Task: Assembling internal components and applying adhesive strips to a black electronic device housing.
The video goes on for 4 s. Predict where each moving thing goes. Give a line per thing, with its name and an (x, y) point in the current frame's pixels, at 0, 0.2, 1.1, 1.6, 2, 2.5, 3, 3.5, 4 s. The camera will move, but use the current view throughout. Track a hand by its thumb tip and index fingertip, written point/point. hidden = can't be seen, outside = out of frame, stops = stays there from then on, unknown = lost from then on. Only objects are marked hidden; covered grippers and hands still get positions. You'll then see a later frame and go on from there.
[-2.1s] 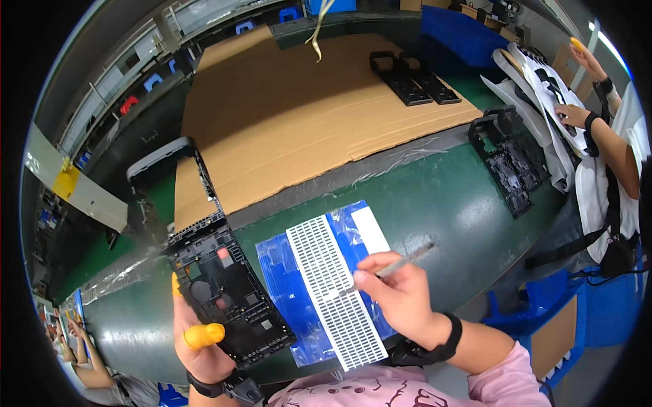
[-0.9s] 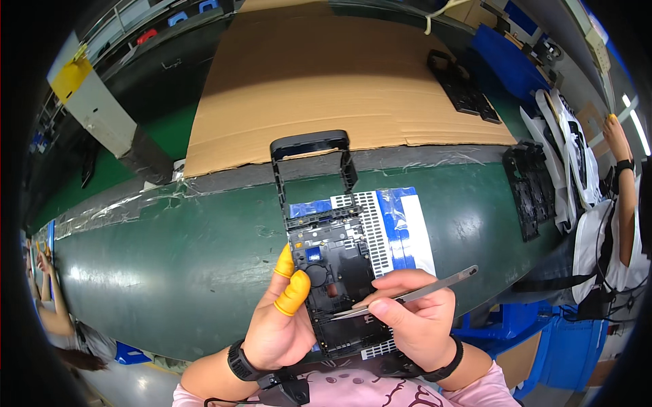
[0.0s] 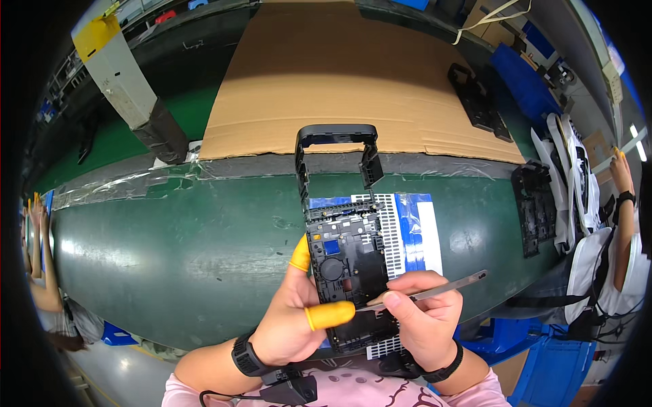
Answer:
metal tweezers: (420, 295) (424, 295) hidden hidden (531, 381) (458, 310) (449, 267) (449, 267) (428, 296)
black plastic device housing: (344, 244) (343, 243) (303, 238) (303, 238) (303, 238) (291, 240) (327, 197) (334, 218) (350, 228)
left hand: (341, 285)/(325, 228) (347, 321)/(316, 228) unknown

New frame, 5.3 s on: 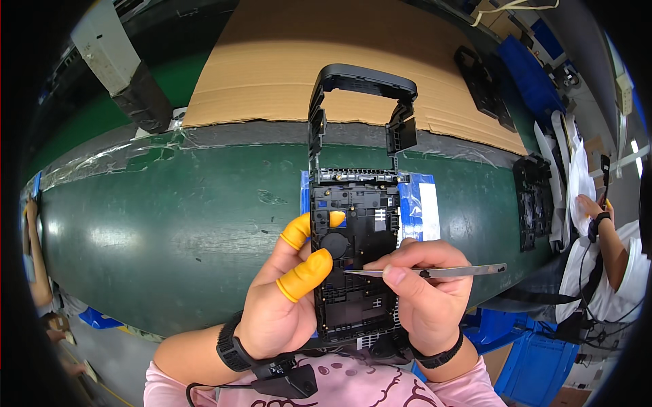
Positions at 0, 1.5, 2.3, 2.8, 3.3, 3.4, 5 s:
metal tweezers: (426, 272) (435, 297) (429, 288) (428, 287) (429, 289) (430, 288) (429, 282)
right hand: (392, 273)/(392, 260) (390, 297)/(403, 283) (387, 290)/(397, 278) (388, 290)/(398, 277) (388, 290)/(402, 278) (386, 289)/(403, 279) (386, 286)/(402, 273)

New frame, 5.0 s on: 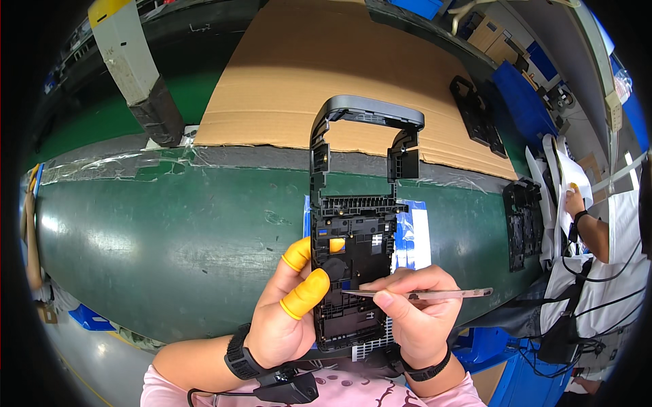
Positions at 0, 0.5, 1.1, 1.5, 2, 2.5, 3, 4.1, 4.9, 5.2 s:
metal tweezers: (419, 294) (418, 295) (419, 292) (420, 293) (420, 293) (419, 292) (489, 288) (482, 332) (466, 319) (432, 275)
black plastic device housing: (357, 228) (357, 229) (360, 228) (358, 232) (357, 234) (356, 235) (187, 266) hidden hidden hidden
black plastic device housing: (515, 227) (515, 227) (515, 227) (515, 227) (515, 227) (515, 227) (515, 227) (515, 227) (412, 228) (329, 216)
right hand: (381, 298)/(395, 287) (382, 298)/(396, 289) (387, 296)/(400, 289) (386, 297)/(395, 290) (384, 295)/(394, 288) (385, 293)/(395, 286) (482, 288)/(486, 277) (473, 328)/(477, 318) (446, 321)/(446, 310) (412, 276)/(414, 267)

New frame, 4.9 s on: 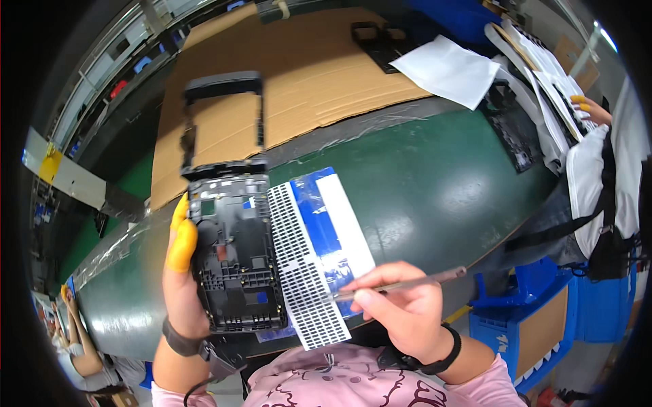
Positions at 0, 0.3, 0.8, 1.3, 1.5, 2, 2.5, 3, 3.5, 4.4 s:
metal tweezers: (397, 286) (347, 243) (349, 244) (291, 289) (290, 288) (294, 287) (348, 238) (345, 239) (343, 241) (289, 281)
black plastic device housing: (232, 214) (204, 228) (206, 232) (228, 245) (227, 243) (222, 244) (200, 232) (188, 234) (179, 238) (230, 253)
left hand: (195, 225)/(210, 196) (184, 249)/(187, 229) (197, 256)/(197, 232) (215, 271)/(220, 239) (215, 271)/(221, 240) (209, 269)/(217, 238) (217, 296)/(191, 235) (170, 260)/(181, 232) (173, 263)/(176, 237) (211, 272)/(227, 243)
right hand: (361, 295)/(359, 282) (323, 251)/(324, 241) (331, 251)/(331, 242) (275, 297)/(271, 287) (275, 296)/(274, 287) (278, 295)/(278, 284) (336, 243)/(336, 228) (322, 245)/(319, 235) (325, 244)/(328, 234) (274, 284)/(278, 265)

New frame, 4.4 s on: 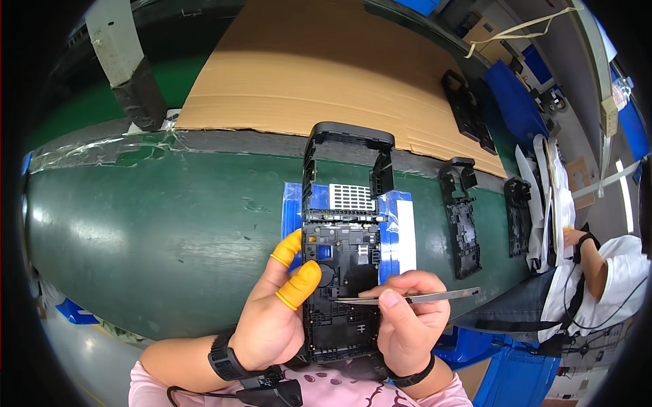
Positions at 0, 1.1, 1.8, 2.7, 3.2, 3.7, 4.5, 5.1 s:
metal tweezers: (410, 298) (403, 298) (406, 304) (455, 294) (459, 274) (502, 306) (431, 296) (405, 267)
black plastic device housing: (344, 249) (341, 249) (343, 252) (186, 265) (110, 97) hidden hidden hidden
black plastic device housing: (461, 220) (461, 220) (461, 220) (461, 220) (461, 220) (461, 220) (345, 206) (289, 198)
left hand: (312, 264)/(318, 230) (315, 266)/(319, 229) (316, 274)/(318, 231) (180, 321)/(165, 252) (85, 104)/(87, 101) (454, 234)/(437, 226) (313, 173)/(340, 181) (249, 202)/(260, 183)
right hand: (386, 297)/(395, 279) (388, 298)/(398, 282) (380, 302)/(391, 289) (459, 292)/(458, 274) (454, 273)/(455, 256) (505, 305)/(499, 296) (405, 299)/(406, 288) (387, 267)/(386, 260)

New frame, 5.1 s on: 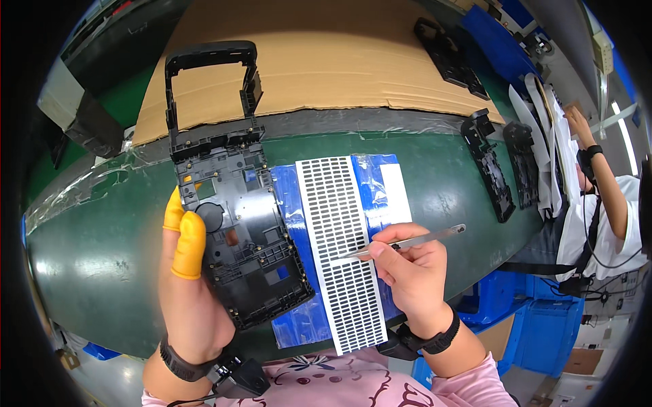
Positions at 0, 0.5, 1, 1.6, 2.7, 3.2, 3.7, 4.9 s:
metal tweezers: (399, 244) (427, 270) (378, 303) (384, 298) (401, 250) (385, 289) (383, 289) (492, 270)
black plastic device housing: (234, 193) (274, 207) (285, 221) (287, 216) (226, 203) (300, 238) (297, 237) (77, 134)
left hand: (187, 211)/(207, 183) (256, 256)/(251, 200) (265, 267)/(261, 212) (296, 313)/(258, 215) (199, 237)/(215, 192) (250, 261)/(279, 226) (249, 265)/(277, 225) (56, 150)/(62, 146)
right hand: (378, 248)/(376, 239) (409, 275)/(411, 263) (355, 307)/(356, 294) (350, 305)/(349, 291) (387, 249)/(386, 239) (356, 294)/(358, 272) (349, 293)/(350, 273) (490, 267)/(488, 246)

